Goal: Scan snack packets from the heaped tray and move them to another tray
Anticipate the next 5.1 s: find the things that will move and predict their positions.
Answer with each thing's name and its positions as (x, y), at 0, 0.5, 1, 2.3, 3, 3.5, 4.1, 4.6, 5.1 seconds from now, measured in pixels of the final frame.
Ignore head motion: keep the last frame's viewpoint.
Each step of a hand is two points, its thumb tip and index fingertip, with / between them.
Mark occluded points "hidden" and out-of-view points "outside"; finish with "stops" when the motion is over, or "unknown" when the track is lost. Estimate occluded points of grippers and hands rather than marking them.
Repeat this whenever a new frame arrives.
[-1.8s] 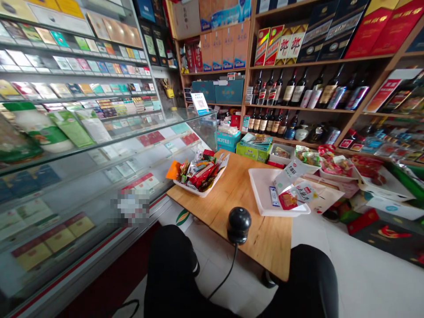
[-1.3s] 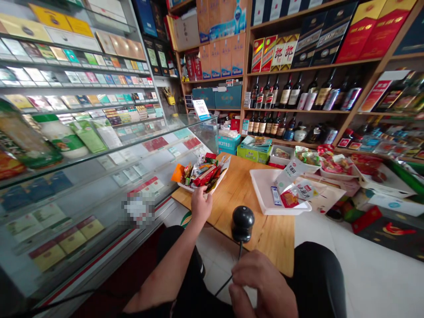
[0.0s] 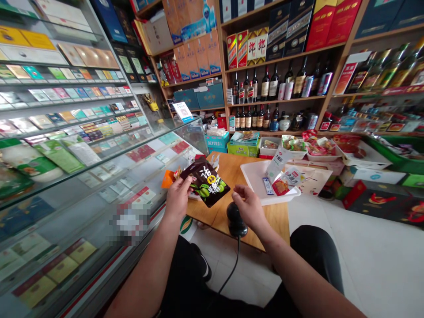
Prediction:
dark brown candy packet: (206, 182) (228, 179) (232, 173) (240, 169) (232, 164) (223, 163) (226, 168) (230, 171) (231, 173)
black barcode scanner: (236, 219) (236, 219) (236, 219) (237, 205) stops
left hand: (192, 177)/(193, 177) (221, 187)/(219, 190) (227, 180)/(226, 182) (238, 206)/(238, 184) (233, 182)/(230, 170) (224, 173)/(226, 170) (222, 175)/(224, 173) (224, 176)/(226, 177) (224, 176)/(225, 178)
right hand: (233, 194)/(234, 188) (237, 188)/(238, 191) (238, 180)/(241, 182) (243, 175)/(246, 177) (238, 174)/(238, 174) (233, 183)/(228, 173) (237, 178)/(237, 174) (238, 179)/(238, 183) (238, 180)/(237, 184)

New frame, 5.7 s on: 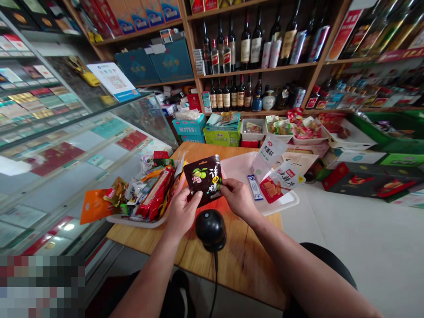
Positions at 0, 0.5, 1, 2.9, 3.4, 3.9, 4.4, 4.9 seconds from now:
dark brown candy packet: (204, 179) (238, 162) (251, 181) (252, 167) (246, 168) (256, 170) (242, 177) (242, 177)
left hand: (202, 192)/(203, 186) (252, 171)/(250, 168) (268, 188)/(267, 187) (190, 222)/(190, 209) (161, 255)/(163, 240) (165, 258)/(166, 246) (156, 241)/(154, 233) (147, 217)/(153, 220)
right hand: (223, 187)/(218, 190) (255, 172)/(249, 172) (260, 182)/(258, 185) (252, 168)/(250, 170) (250, 167)/(249, 167) (257, 173)/(258, 174) (261, 173)/(267, 170) (244, 214)/(241, 205)

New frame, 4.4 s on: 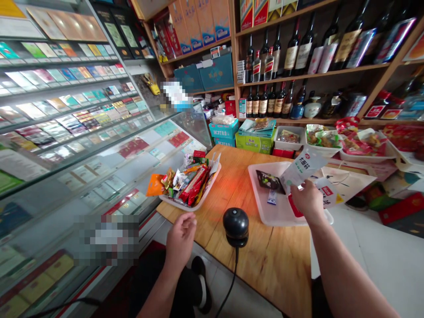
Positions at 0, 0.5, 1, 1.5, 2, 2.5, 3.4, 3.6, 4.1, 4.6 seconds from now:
yellow candy packet: hidden hidden (170, 193) (180, 215) (191, 218) (202, 203) (216, 182) (222, 182) (229, 186) (229, 188)
left hand: (196, 220)/(194, 214) (190, 201)/(192, 205) (147, 192)/(158, 188) (154, 233)/(168, 219) (173, 255)/(181, 245) (182, 231)/(183, 219) (208, 197)/(212, 189) (213, 194)/(217, 189) (220, 197)/(221, 196) (221, 196)/(224, 197)
right hand: (293, 185)/(300, 183) (270, 218)/(268, 210) (216, 218)/(213, 211) (192, 236)/(199, 231) (204, 235)/(207, 240) (209, 220)/(207, 217) (234, 197)/(234, 202) (238, 195)/(239, 201) (243, 198)/(242, 202) (244, 200)/(242, 203)

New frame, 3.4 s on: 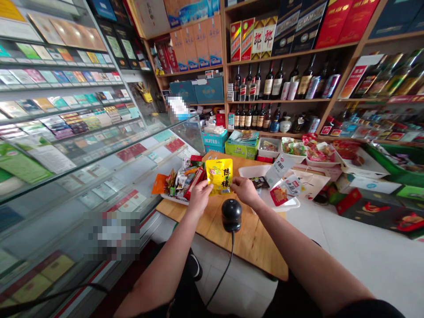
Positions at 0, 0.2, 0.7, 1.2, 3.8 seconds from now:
yellow candy packet: (219, 175) (223, 176) (227, 180) (226, 183) (273, 183)
left hand: (215, 185)/(216, 180) (217, 184)/(219, 182) (222, 187)/(222, 187) (221, 188)/(223, 189) (275, 194)/(276, 190)
right hand: (232, 186)/(233, 190) (235, 186)/(235, 190) (238, 189)/(237, 192) (238, 191)/(236, 194) (280, 186)/(279, 189)

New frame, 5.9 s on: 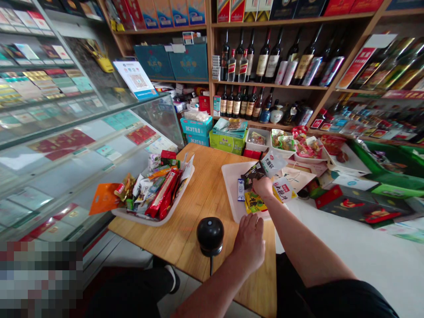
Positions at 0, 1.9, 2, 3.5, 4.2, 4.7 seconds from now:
dark brown candy packet: (253, 176) (246, 191) stops
long red snack packet: (165, 193) (165, 193) (165, 193) (136, 218) (154, 250) (168, 230)
left hand: (264, 241)/(265, 221) (274, 274)/(276, 249) (261, 269)/(266, 253) (95, 246)/(108, 236) (119, 271)/(121, 241) (140, 241)/(135, 228)

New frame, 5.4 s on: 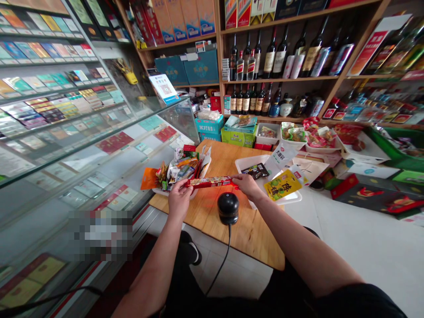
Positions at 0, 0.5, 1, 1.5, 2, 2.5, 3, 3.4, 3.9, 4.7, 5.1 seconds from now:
long red snack packet: (211, 182) (213, 184) (216, 185) (224, 180) (254, 185) (251, 196) stops
white tray with a few packets: (266, 181) (266, 181) (266, 181) (266, 181) (266, 181) (269, 184) (273, 196) (272, 197) (267, 192) stops
white tray heaped with snacks: (182, 174) (182, 174) (182, 174) (182, 174) (182, 174) (182, 174) (182, 174) (182, 177) (176, 193) stops
left hand: (193, 186)/(188, 180) (197, 186)/(191, 180) (198, 187)/(194, 181) (209, 182)/(204, 175) (243, 177)/(238, 168) (251, 184)/(247, 175) (197, 204)/(195, 194) (190, 201)/(194, 197) (186, 221)/(191, 214) (175, 218)/(179, 215) (164, 206)/(168, 205)
right hand: (232, 181)/(229, 181) (231, 183)/(231, 186) (231, 184)/(232, 187) (246, 187)/(244, 184) (268, 204)/(268, 197) (269, 213)/(265, 206) (275, 231)/(270, 224) (272, 232)/(269, 224) (267, 224)/(265, 217) (249, 219)/(247, 214) (227, 220)/(223, 218)

